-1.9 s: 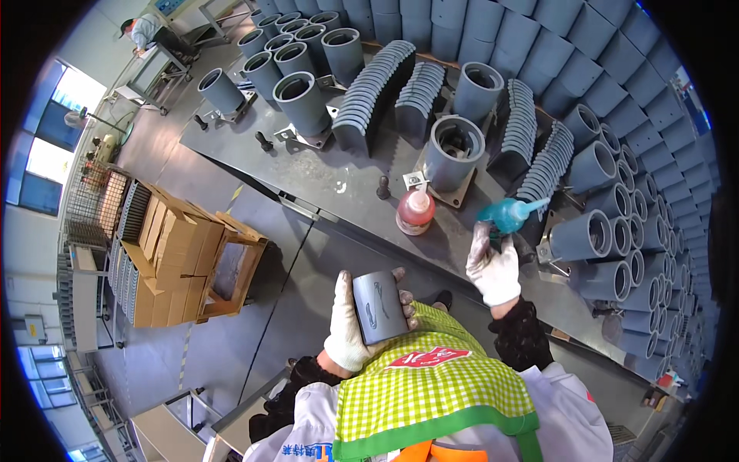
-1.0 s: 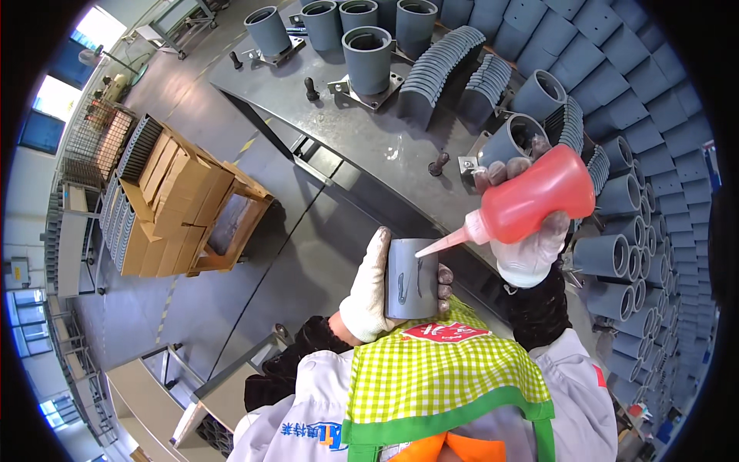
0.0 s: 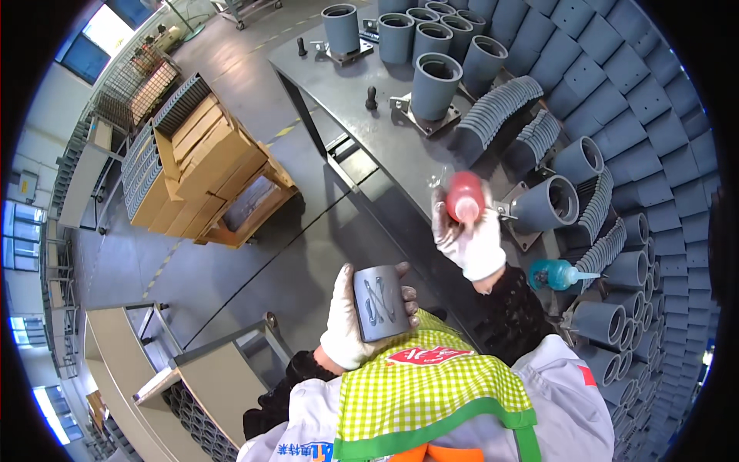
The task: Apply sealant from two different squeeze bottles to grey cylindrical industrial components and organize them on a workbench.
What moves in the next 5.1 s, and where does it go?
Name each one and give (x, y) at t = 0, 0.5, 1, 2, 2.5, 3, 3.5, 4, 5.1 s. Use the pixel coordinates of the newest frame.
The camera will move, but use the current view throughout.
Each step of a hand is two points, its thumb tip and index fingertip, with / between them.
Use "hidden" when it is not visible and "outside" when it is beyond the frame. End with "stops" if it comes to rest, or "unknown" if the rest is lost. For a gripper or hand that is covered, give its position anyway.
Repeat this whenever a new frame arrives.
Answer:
red squeeze bottle: (464, 198) (452, 165) stops
grey curved segment: (380, 303) (426, 271) (515, 307) (503, 324) (515, 307) (520, 314) (524, 321) (608, 316) (638, 267)
grey curved segment: hidden hidden (490, 290) (491, 318) (491, 300) (487, 312) (498, 307) (536, 301) (658, 238)
left hand: (349, 262)/(410, 269) (395, 224)/(448, 237) (492, 240)/(517, 262) (507, 256)/(536, 283) (498, 254)/(527, 284) (506, 252)/(529, 286) (516, 268)/(531, 300) (550, 247)/(566, 283) (658, 259)/(661, 210)
right hand: (488, 181)/(451, 183) (466, 282)/(468, 220) (487, 344)/(544, 270) (501, 344)/(512, 274) (484, 354)/(534, 270) (491, 340)/(514, 270) (487, 356)/(553, 287) (618, 358)/(632, 291) (644, 252)/(638, 245)

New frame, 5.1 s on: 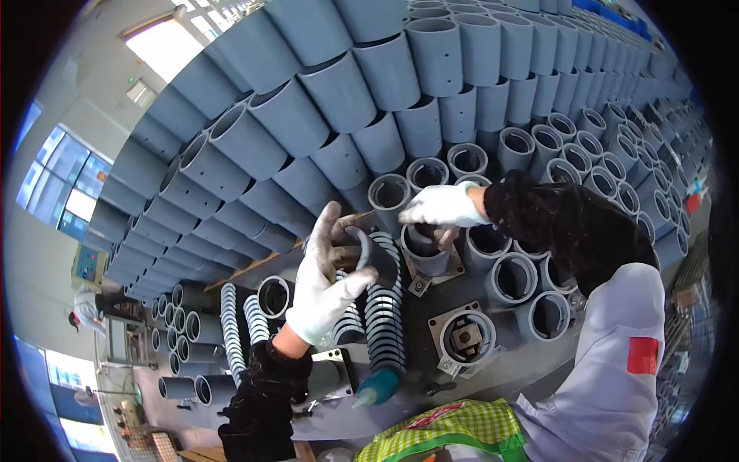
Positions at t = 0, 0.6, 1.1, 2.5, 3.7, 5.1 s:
grey curved segment: (357, 248) (431, 236) hidden hidden hidden hidden
grey cylindrical housing: (275, 299) (275, 299) (275, 299) (275, 299) (396, 365) (566, 349)
grey cylindrical housing: (322, 378) (322, 378) (322, 378) (322, 378) (311, 378) (526, 365)
left hand: (376, 277)/(333, 207) (444, 253)/(427, 206) (381, 236)/(369, 222) (324, 424)/(309, 405) (333, 396)/(296, 353) (505, 409)/(507, 356)
right hand: (401, 230)/(396, 225) (472, 170)/(456, 168) (435, 268)/(416, 200) (285, 271)/(281, 270) (480, 387)/(466, 359) (584, 325)/(601, 317)

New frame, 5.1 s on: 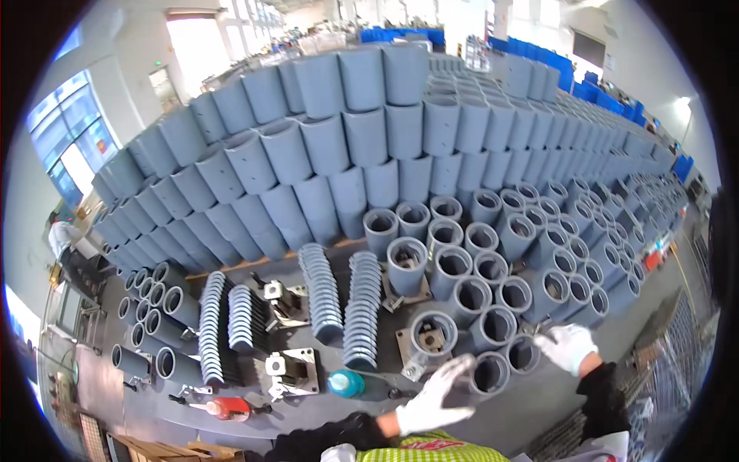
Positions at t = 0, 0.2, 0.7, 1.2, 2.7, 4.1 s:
grey cylindrical housing: (404, 74) (404, 74) (335, 88) (305, 178) (284, 359) (279, 365)
left hand: (468, 411)/(470, 359) (383, 434)/(397, 397) (288, 434)/(281, 394) (292, 389)/(295, 346) (313, 374)/(262, 339) (271, 333)/(247, 298)
right hand: (538, 342)/(553, 339) (509, 251)/(506, 239) (324, 81)/(329, 68) (325, 217)/(308, 200) (310, 369)/(308, 359) (306, 260)/(298, 236)

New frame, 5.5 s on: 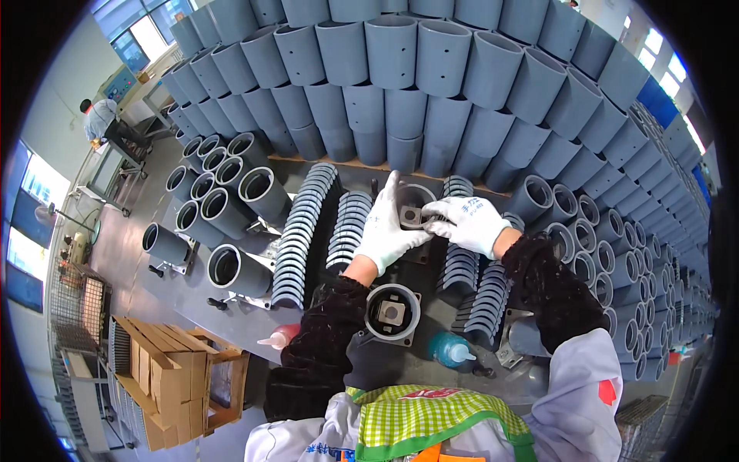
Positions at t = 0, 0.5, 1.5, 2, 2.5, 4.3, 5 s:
teal squeeze bottle: (449, 350) (449, 350) (449, 350) (480, 370) (575, 362) (458, 340) (458, 340)
red squeeze bottle: (285, 337) (285, 337) (285, 337) (285, 337) (285, 337) (288, 341) (252, 418)
grey curved segment: hidden hidden hidden hidden (463, 333) (255, 397) (282, 396)
left hand: (425, 237)/(392, 171) (418, 239)/(395, 171) (392, 314)/(384, 263) (415, 346)/(433, 353) (447, 317)/(478, 334) (231, 366)/(270, 375) (262, 354)/(303, 379)
right hand: (432, 225)/(430, 210) (422, 232)/(423, 221) (477, 360)/(424, 378) (502, 380)/(468, 346) (586, 388)/(580, 330) (323, 328)/(291, 330) (299, 446)/(315, 348)

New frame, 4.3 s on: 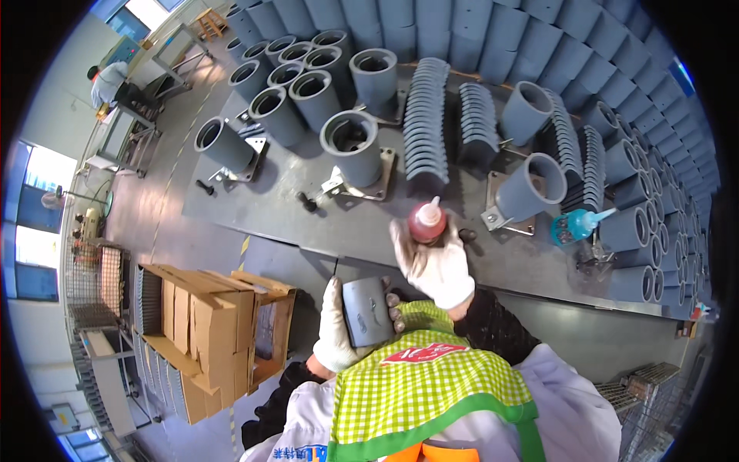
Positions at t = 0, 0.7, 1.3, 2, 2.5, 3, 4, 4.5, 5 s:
red squeeze bottle: (427, 222) (529, 259) (571, 317) (587, 251) (589, 257) stops
grey curved segment: (367, 312) (421, 296) (449, 294) (492, 285) (540, 286) (527, 289) (526, 281) (539, 277) (552, 273)
left hand: (333, 274)/(387, 280) (393, 244)/(450, 267) (428, 244)/(482, 266) (483, 234)/(519, 263) (509, 237)/(538, 255) (515, 238)/(538, 254) (502, 229)/(532, 244) (516, 231)/(545, 251) (503, 222)/(532, 238)
right hand: (447, 216)/(410, 222) (560, 296)/(535, 181) (592, 353)/(611, 254) (577, 268)/(567, 256) (514, 339)/(578, 247) (515, 328)/(538, 254) (514, 322)/(530, 240) (520, 318)/(521, 242) (535, 326)/(572, 224)

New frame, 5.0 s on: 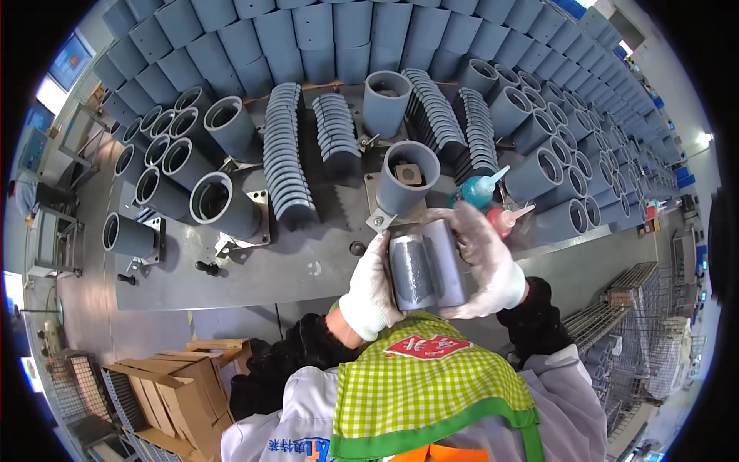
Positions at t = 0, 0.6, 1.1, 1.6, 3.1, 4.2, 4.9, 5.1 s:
red squeeze bottle: (499, 222) (499, 222) (499, 222) hidden (494, 247) (532, 266) (549, 237) (526, 255)
grey curved segment: (446, 263) (442, 156) (406, 169) hidden hidden hidden hidden hidden
grey curved segment: (411, 273) (366, 270) (340, 258) (423, 165) hidden hidden hidden hidden
nested grey curved segments: hidden hidden hidden hidden (477, 175) (461, 163) (443, 268) (425, 278)
left hand: (386, 225)/(423, 229) (332, 236)/(376, 229) (339, 287)/(357, 231) (424, 181)/(410, 128) (458, 204)/(450, 181) (466, 193)/(469, 189) (417, 222)/(464, 246) (396, 230)/(446, 252)
right hand: (448, 320)/(451, 206) (469, 160)/(435, 121) (390, 146)/(392, 158) (508, 195)/(467, 165) (525, 252)/(495, 236) (559, 278)/(536, 249) (590, 257)/(556, 184) (579, 276)/(551, 186)

